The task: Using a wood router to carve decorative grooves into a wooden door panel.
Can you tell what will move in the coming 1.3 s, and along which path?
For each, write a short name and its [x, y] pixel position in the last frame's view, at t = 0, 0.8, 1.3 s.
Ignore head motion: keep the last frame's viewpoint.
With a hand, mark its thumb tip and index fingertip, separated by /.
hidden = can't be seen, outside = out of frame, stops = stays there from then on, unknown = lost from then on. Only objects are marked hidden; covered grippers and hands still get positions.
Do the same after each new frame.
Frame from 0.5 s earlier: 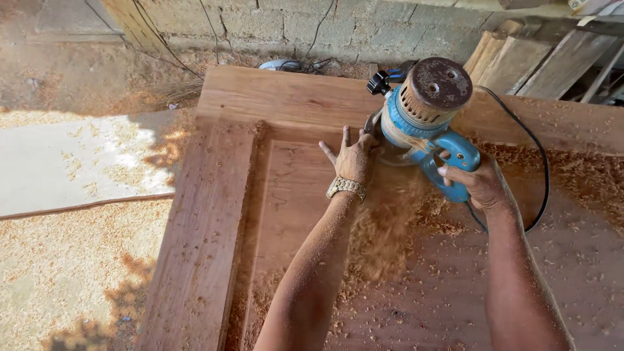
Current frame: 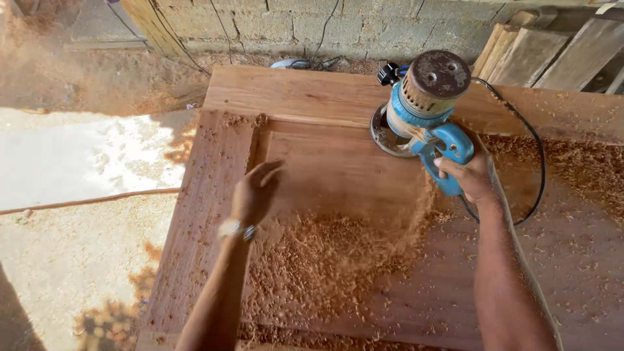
blue wood router: [427, 109] [412, 136] [407, 137]
pile of wood shavings: [331, 255] [316, 252] [316, 252]
left hand: [282, 177]/[281, 161] [195, 337]/[197, 324] outside/[211, 341]
right hand: [438, 160]/[442, 135] [415, 182]/[416, 166] [411, 179]/[412, 171]

